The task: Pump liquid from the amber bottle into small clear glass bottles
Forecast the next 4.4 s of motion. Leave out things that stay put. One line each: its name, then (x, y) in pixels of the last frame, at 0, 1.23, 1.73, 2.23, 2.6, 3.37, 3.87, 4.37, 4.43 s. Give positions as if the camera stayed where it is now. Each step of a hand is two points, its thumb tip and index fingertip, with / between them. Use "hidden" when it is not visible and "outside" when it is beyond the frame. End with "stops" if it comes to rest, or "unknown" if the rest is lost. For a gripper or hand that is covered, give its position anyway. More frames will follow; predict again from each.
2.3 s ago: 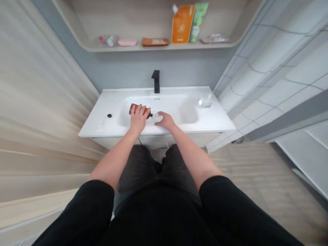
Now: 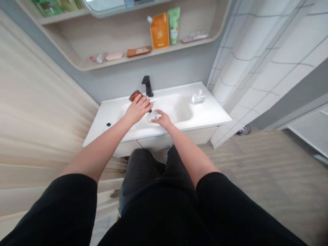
amber bottle with white label: (140, 101) (132, 115) (130, 119) (131, 119) (131, 118) (148, 120) (147, 120) (147, 124) (148, 125)
small black bottle cap: (109, 124) (109, 124) (109, 124) (109, 124) (109, 124) (109, 124) (109, 123) (132, 119) (133, 119)
small square clear glass bottle: (154, 117) (153, 117) (178, 112) (204, 108) (201, 108) stops
left hand: (148, 108)/(153, 107) (139, 118)/(130, 108) (136, 121)/(127, 114) (137, 121)/(129, 114) (136, 121)/(127, 114) (137, 124)/(132, 116) (114, 121)/(110, 122) (130, 117)/(131, 115) (132, 118)/(132, 117)

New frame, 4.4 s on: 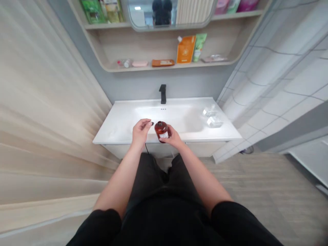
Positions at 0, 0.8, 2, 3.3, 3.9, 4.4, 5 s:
amber bottle with white label: (162, 131) (164, 148) (165, 148) (129, 129) (118, 117) stops
small black bottle cap: (152, 124) (158, 141) (159, 136) (120, 122) (113, 110) stops
white pump head with tube: (111, 134) (111, 134) (111, 134) (111, 134) (111, 134) (109, 134) (109, 142)
left hand: (152, 123)/(150, 121) (164, 140)/(162, 136) (152, 140)/(151, 126) (133, 128)/(125, 118) (121, 117)/(109, 107) (116, 133)/(109, 132) (113, 141)/(109, 140)
right hand: (158, 140)/(161, 126) (159, 160)/(162, 138) (160, 160)/(164, 135) (160, 150)/(162, 136) (175, 150)/(173, 141) (213, 124)/(227, 120) (207, 123)/(218, 121)

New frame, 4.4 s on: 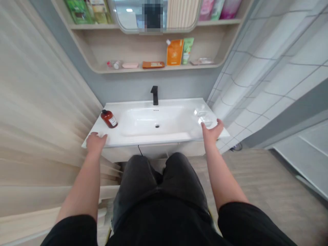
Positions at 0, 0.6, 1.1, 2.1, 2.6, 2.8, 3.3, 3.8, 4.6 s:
small square clear glass bottle: (207, 122) (204, 120) (177, 139) (160, 159) (159, 162) (158, 167) (157, 165) (158, 167) (198, 128)
white pump head with tube: (99, 136) (97, 144) (137, 139) (156, 158) (155, 157) (154, 159) (153, 160) (154, 160) (202, 124)
left hand: (107, 135)/(100, 134) (103, 143)/(99, 142) (142, 138)/(140, 135) (157, 162)/(172, 158) (155, 164)/(162, 140) (152, 162)/(158, 143) (154, 167)/(153, 140) (160, 163)/(154, 143) (135, 134)/(134, 128)
right hand: (203, 123)/(216, 119) (198, 122)/(208, 120) (172, 145)/(177, 133) (152, 166)/(157, 146) (152, 174)/(156, 152) (152, 176)/(155, 154) (151, 177)/(154, 153) (152, 176)/(155, 153) (191, 129)/(202, 125)

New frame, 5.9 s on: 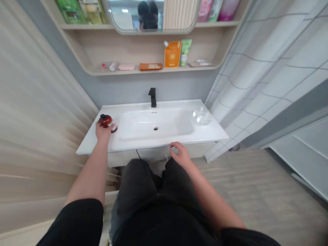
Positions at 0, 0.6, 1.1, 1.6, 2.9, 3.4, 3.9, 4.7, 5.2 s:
amber bottle with white label: hidden (192, 130) (211, 125) (211, 124) (209, 124) (160, 146) (162, 165) (159, 162) (170, 153)
small black bottle cap: hidden (196, 121) (216, 118) (216, 117) (219, 120) (164, 139) (158, 163) (154, 158) (128, 154)
right hand: (171, 150)/(170, 146) (185, 138)/(196, 126) (207, 129)/(217, 126) (177, 137)/(178, 131) (204, 124)/(218, 111) (155, 155)/(159, 134) (154, 180)/(153, 158) (155, 170)/(155, 153) (162, 160)/(169, 144)

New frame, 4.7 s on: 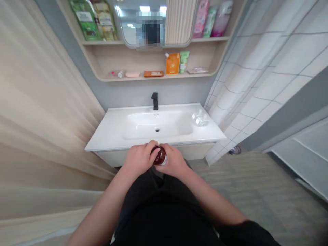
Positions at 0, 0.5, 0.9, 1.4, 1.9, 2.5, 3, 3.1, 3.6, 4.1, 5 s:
amber bottle with white label: (160, 156) (170, 148) (209, 130) (211, 126) stops
small black bottle cap: (155, 150) (133, 146) (103, 140) stops
small square clear glass bottle: (202, 122) (202, 122) (202, 122) (202, 122) (202, 122) (192, 121) (156, 149) (155, 153) (161, 156) (162, 163) (159, 160)
white pump head with tube: (205, 118) (205, 118) hidden hidden hidden (195, 115) (158, 140) (155, 143) (160, 150) (162, 158) (157, 156)
left hand: (156, 150)/(156, 148) (139, 144)/(139, 144) (107, 140)/(102, 140) (106, 138)/(100, 134) (134, 135)/(132, 133) (134, 135)/(132, 133) (161, 155)/(156, 140) (157, 158)/(153, 143) (153, 156)/(157, 143) (163, 159)/(165, 156) (161, 158)/(159, 152)
right hand: (156, 163)/(157, 148) (163, 155)/(169, 141) (202, 130)/(213, 126) (205, 126)/(217, 122) (203, 115)/(207, 113) (193, 116)/(196, 114) (154, 142)/(157, 142) (153, 144)/(152, 142) (160, 170)/(159, 143) (160, 174)/(160, 148) (158, 173)/(158, 150)

